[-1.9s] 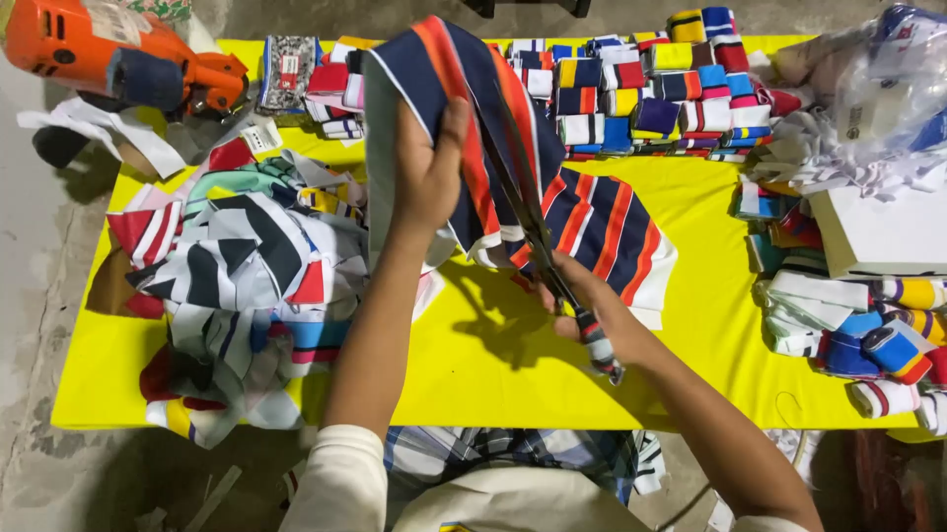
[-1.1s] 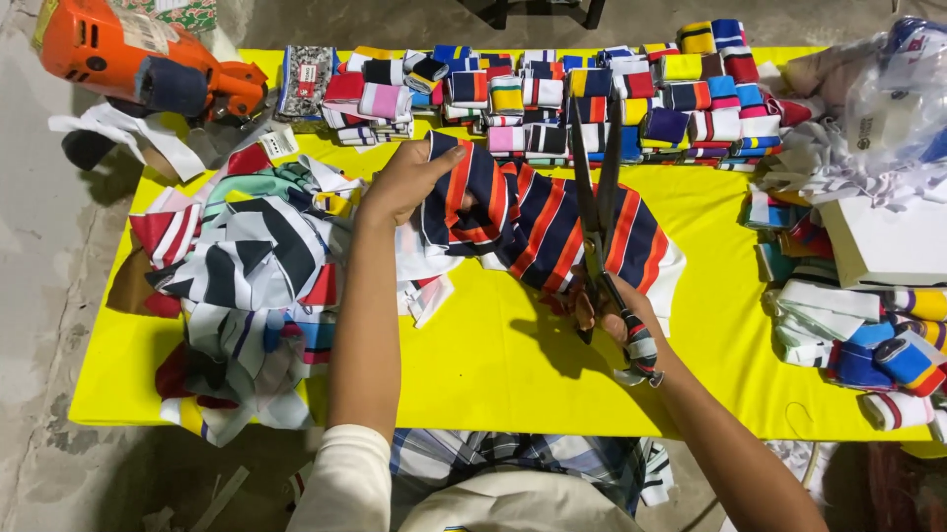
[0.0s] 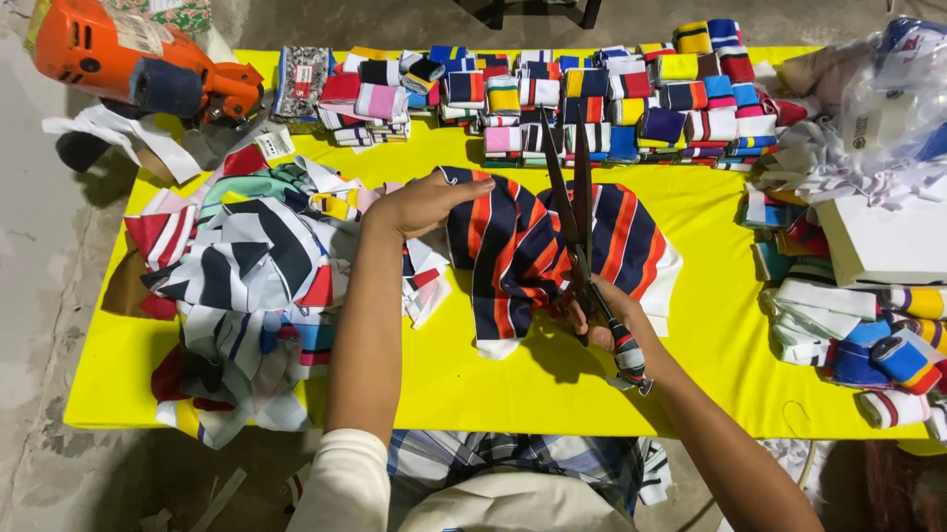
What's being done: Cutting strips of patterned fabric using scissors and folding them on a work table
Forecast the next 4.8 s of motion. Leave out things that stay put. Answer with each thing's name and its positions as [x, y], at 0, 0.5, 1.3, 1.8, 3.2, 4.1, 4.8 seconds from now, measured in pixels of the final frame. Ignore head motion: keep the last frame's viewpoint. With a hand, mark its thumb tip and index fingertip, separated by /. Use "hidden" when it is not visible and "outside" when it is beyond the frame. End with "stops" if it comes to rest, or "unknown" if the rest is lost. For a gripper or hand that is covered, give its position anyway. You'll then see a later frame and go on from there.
large black scissors with cloth-wrapped handles: [579, 260] [562, 279] [531, 277] [512, 255] [527, 250] stops
navy and orange striped fabric: [550, 248] [525, 214] [532, 214] [529, 218] [537, 205] [544, 201] [541, 198]
left hand: [468, 187]/[483, 176] [455, 180]/[449, 117] [471, 205]/[471, 138] [468, 182]/[460, 145] [485, 118]/[475, 111] [479, 122]/[455, 84] [467, 120]/[439, 82]
right hand: [577, 326]/[564, 274] [592, 366]/[543, 304] [556, 356]/[528, 324] [519, 315]/[499, 291] [536, 318]/[522, 300] [540, 310]/[514, 255] [527, 314]/[520, 290]

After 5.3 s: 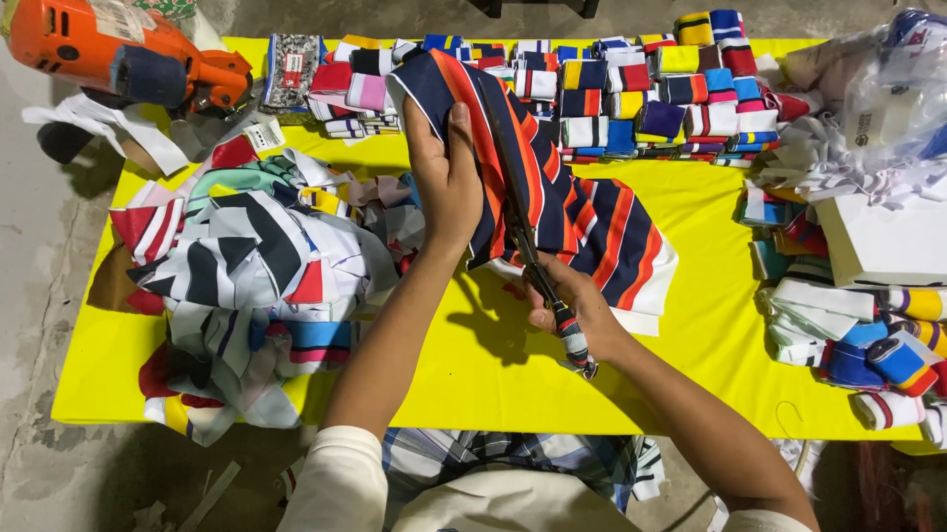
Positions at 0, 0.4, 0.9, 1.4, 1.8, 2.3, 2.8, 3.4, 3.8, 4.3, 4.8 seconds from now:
large black scissors with cloth-wrapped handles: [522, 239] [521, 237] [523, 234] [528, 244] [529, 245] [524, 242] [526, 245] [539, 242] [538, 241] [536, 237] [524, 267]
navy and orange striped fabric: [537, 195] [538, 193] [538, 192] [539, 193] [539, 193] [539, 194] [540, 193] [555, 198] [557, 195] [557, 195] [537, 206]
left hand: [456, 111]/[427, 71] [454, 111]/[429, 73] [454, 110]/[425, 70] [455, 113]/[423, 72] [460, 117]/[426, 73] [456, 117]/[424, 73] [456, 117]/[418, 76] [488, 131]/[477, 92] [490, 131]/[476, 92] [491, 128]/[472, 82] [412, 89]/[429, 85]
right hand: [525, 313]/[511, 263] [526, 309]/[512, 261] [528, 305]/[513, 260] [533, 305]/[516, 274] [534, 315]/[514, 275] [528, 312]/[516, 276] [527, 311]/[516, 283] [537, 310]/[526, 270] [536, 309]/[536, 297] [536, 310]/[531, 297] [544, 335]/[523, 316]

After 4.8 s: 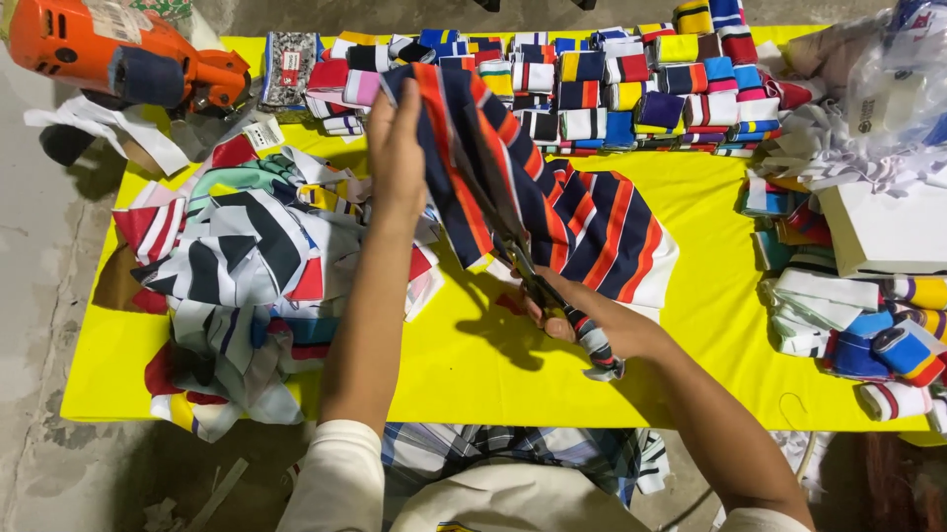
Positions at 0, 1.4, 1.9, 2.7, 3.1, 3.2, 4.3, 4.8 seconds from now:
large black scissors with cloth-wrapped handles: [522, 262] [518, 252] [525, 247] [542, 235] [522, 247] stops
navy and orange striped fabric: [536, 199] [514, 193] [521, 200] [542, 203] stops
left hand: [408, 84]/[425, 80] [379, 77]/[383, 117] [412, 90]/[414, 125] [480, 137]/[492, 134] [437, 88]/[438, 115] [442, 88]/[441, 127] [452, 101]/[458, 111] [431, 95]/[445, 120]
right hand: [543, 328]/[523, 310] [545, 330]/[523, 313] [551, 323]/[531, 307] [540, 305]/[521, 258] [533, 320]/[527, 304] [533, 321]/[525, 305] [528, 311]/[529, 307] [535, 319]/[521, 262]

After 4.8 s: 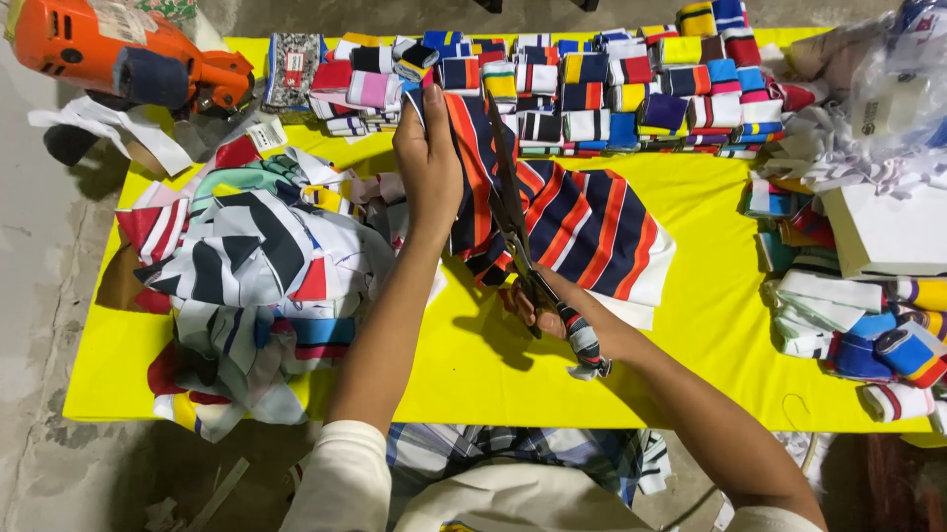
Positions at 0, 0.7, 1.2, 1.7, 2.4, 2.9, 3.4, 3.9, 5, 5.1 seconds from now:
large black scissors with cloth-wrapped handles: [518, 251] [533, 249] [536, 247] [531, 246] [525, 242] stops
left hand: [434, 97]/[447, 121] [456, 119]/[450, 80] [439, 125]/[422, 79] [440, 123]/[421, 80] [430, 121]/[402, 79] [422, 121]/[399, 77] [424, 120]/[405, 78] [422, 119]/[399, 77] stops
right hand: [536, 320]/[523, 263] [538, 323]/[538, 308] [536, 323]/[534, 306] [532, 318]/[525, 293] stops

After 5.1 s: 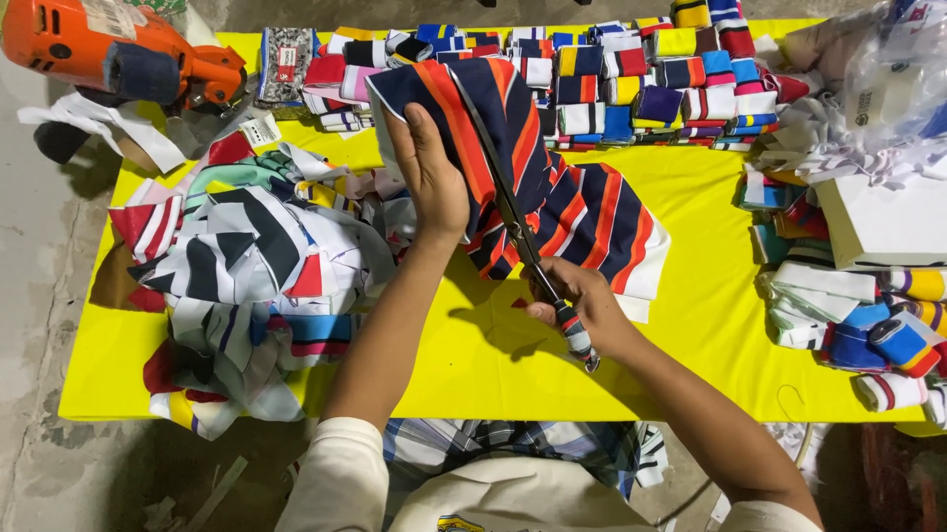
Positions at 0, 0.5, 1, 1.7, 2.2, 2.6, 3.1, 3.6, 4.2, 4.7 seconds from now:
large black scissors with cloth-wrapped handles: [519, 232] [659, 267] [713, 271] [695, 299] [695, 299] [695, 299] [695, 299] [695, 299] [695, 299] [709, 264]
navy and orange striped fabric: [533, 186] [518, 178] [537, 210] [532, 205] [562, 223] [595, 234] [588, 235] [574, 267] [551, 234] [563, 240]
left hand: [410, 112]/[387, 71] [405, 91]/[396, 55] [497, 118]/[481, 109] [372, 176]/[393, 147] [425, 210]/[437, 213] [501, 321]/[502, 320] [538, 333]/[504, 338] [489, 277]/[503, 280] [459, 239]/[484, 220] [465, 250]/[478, 232]
right hand: [521, 304]/[517, 284] [663, 350]/[696, 290] [696, 339]/[730, 319] [740, 189]/[725, 177] [611, 254]/[622, 206] [554, 274]/[558, 207] [556, 239]/[550, 227] [561, 270]/[541, 240] [609, 214]/[626, 204] [685, 337]/[724, 315]

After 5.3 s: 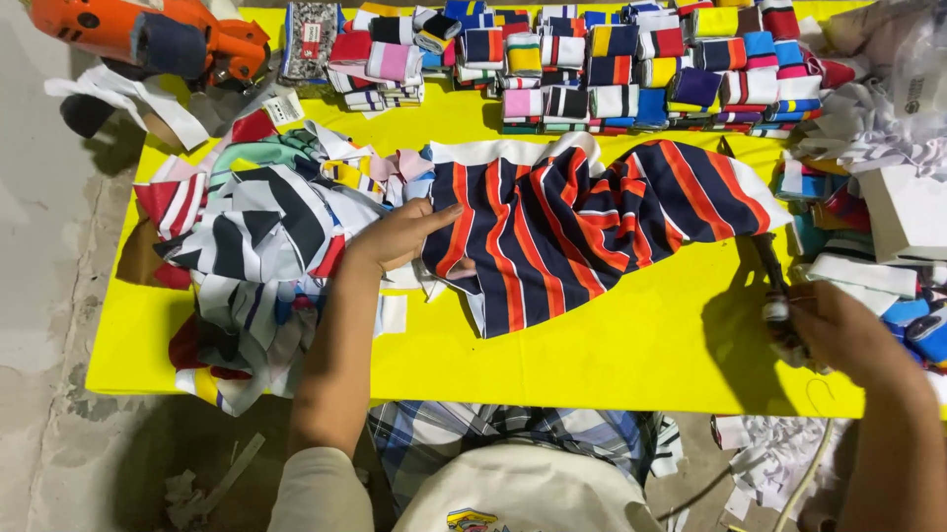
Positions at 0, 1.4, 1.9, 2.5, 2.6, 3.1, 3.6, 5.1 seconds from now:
large black scissors with cloth-wrapped handles: [765, 254] [599, 312] [556, 251] [501, 204] [504, 199] [516, 214] [515, 211] [513, 223]
navy and orange striped fabric: [584, 225] [596, 206] [591, 197] [597, 208] [598, 209] [597, 211] [597, 211] [588, 211]
left hand: [463, 209]/[442, 222] [510, 147]/[505, 106] [513, 156]/[503, 76] [474, 101]/[463, 138] [476, 115]/[465, 157] [472, 125]/[463, 160] [485, 96]/[465, 158] [416, 70]/[428, 88]
right hand: [792, 307]/[784, 302] [628, 396]/[580, 374] [583, 329]/[552, 293] [536, 276]/[527, 291] [537, 277]/[530, 292] [553, 274]/[551, 288] [543, 275]/[547, 284] [522, 303]/[512, 304]

